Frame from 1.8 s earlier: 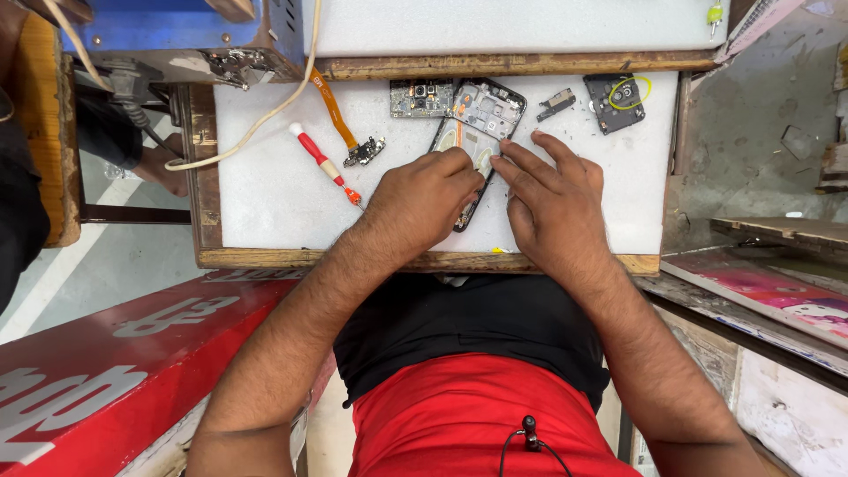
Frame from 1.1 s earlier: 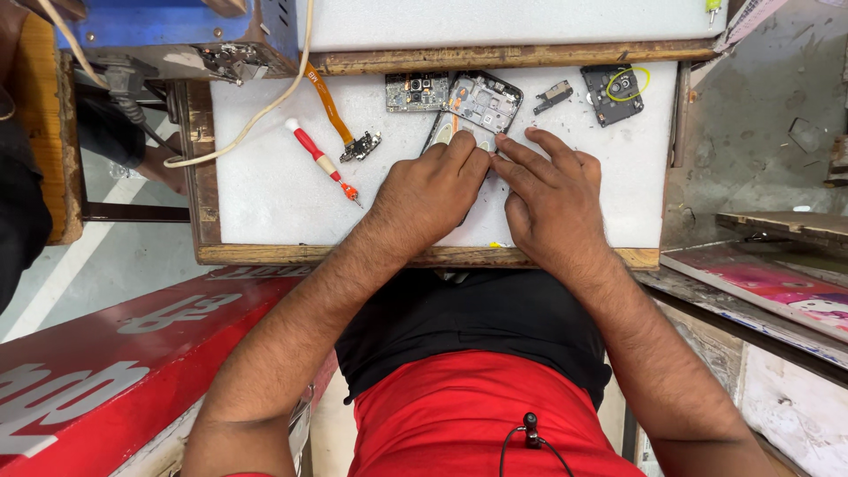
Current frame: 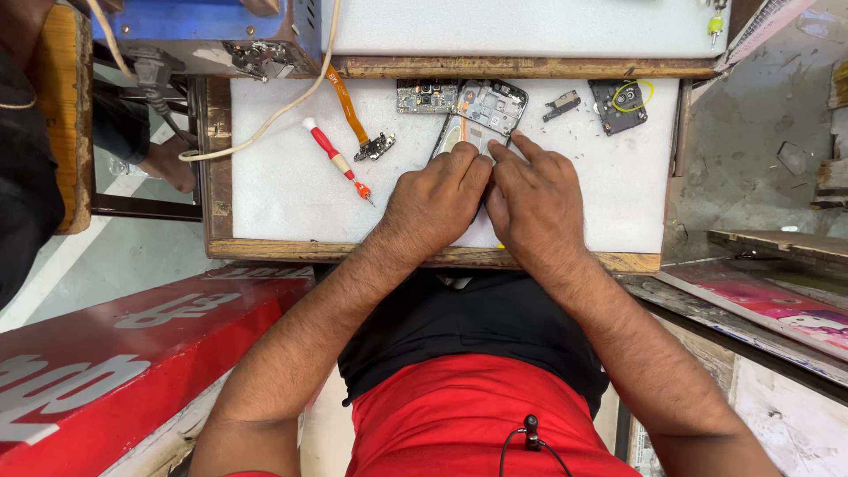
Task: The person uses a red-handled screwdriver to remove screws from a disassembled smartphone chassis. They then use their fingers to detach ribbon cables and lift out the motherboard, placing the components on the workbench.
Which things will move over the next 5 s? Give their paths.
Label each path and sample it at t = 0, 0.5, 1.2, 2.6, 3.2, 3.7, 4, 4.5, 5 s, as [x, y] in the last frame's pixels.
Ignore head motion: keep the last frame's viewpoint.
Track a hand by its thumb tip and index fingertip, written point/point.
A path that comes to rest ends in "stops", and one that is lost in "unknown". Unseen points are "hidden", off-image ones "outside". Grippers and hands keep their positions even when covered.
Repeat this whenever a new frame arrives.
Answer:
left hand: [477, 176]/[477, 161] [477, 166]/[476, 156] [464, 173]/[481, 147] [475, 169]/[481, 149] [462, 164]/[467, 146] [462, 165]/[467, 146] [463, 167]/[466, 148] [467, 170]/[472, 151] [470, 166]/[476, 149]
right hand: [495, 184]/[494, 156] [508, 162]/[507, 153] [556, 130]/[560, 133] unknown

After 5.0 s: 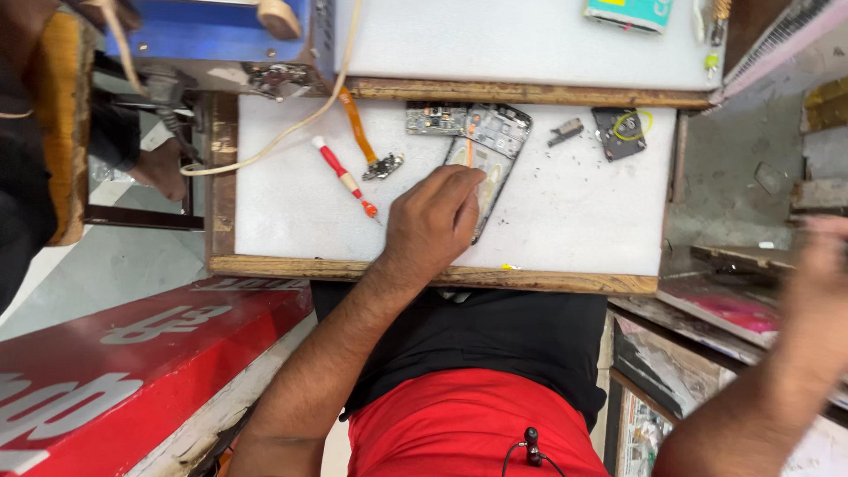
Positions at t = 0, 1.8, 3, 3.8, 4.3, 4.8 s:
black smartphone chassis: [482, 167] [482, 167] [482, 167] [480, 198] [503, 202] [508, 207]
phone motherboard: [436, 119] [436, 119] [436, 119] [436, 119] [436, 119] [446, 135]
orange ribbon cable with small charging board: [366, 146] [366, 146] [366, 146] [366, 146] [366, 146] [351, 103]
left hand: [471, 188]/[477, 172] [492, 216]/[496, 198] [615, 322]/[611, 308] [476, 255]/[457, 214] [462, 202]/[453, 162] [430, 166]/[429, 122]
right hand: [808, 245]/[805, 238] [690, 241]/[693, 239] unknown

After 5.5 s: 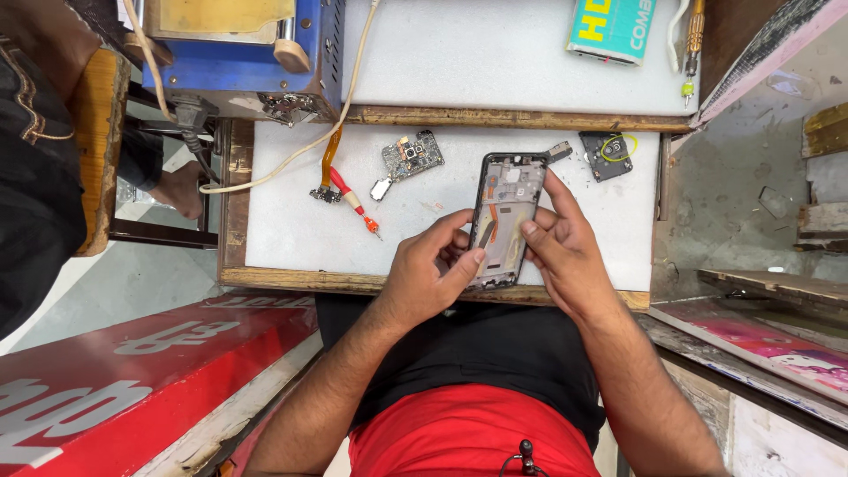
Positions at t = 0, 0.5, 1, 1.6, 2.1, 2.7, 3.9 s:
black smartphone chassis: [505, 220] [504, 213] [499, 211] [500, 196] [502, 194] [504, 199] [463, 210]
left hand: [479, 254]/[474, 212] [487, 247]/[475, 208] [466, 232]/[462, 195] [498, 246]/[490, 223] [485, 244]/[483, 233] [335, 156]/[328, 140] [397, 217]/[456, 191]
right hand: [524, 227]/[537, 171] [519, 214]/[531, 164] [519, 217]/[534, 166] [529, 212]/[533, 173] [530, 213]/[534, 171] [538, 209]/[533, 173] [533, 221]/[546, 181]

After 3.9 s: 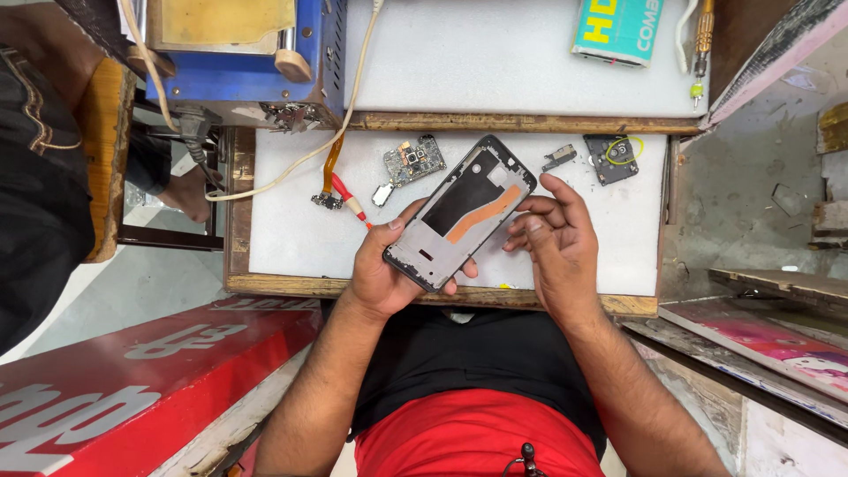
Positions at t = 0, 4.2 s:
left hand: [393, 221]/[452, 193] [446, 247]/[438, 182]

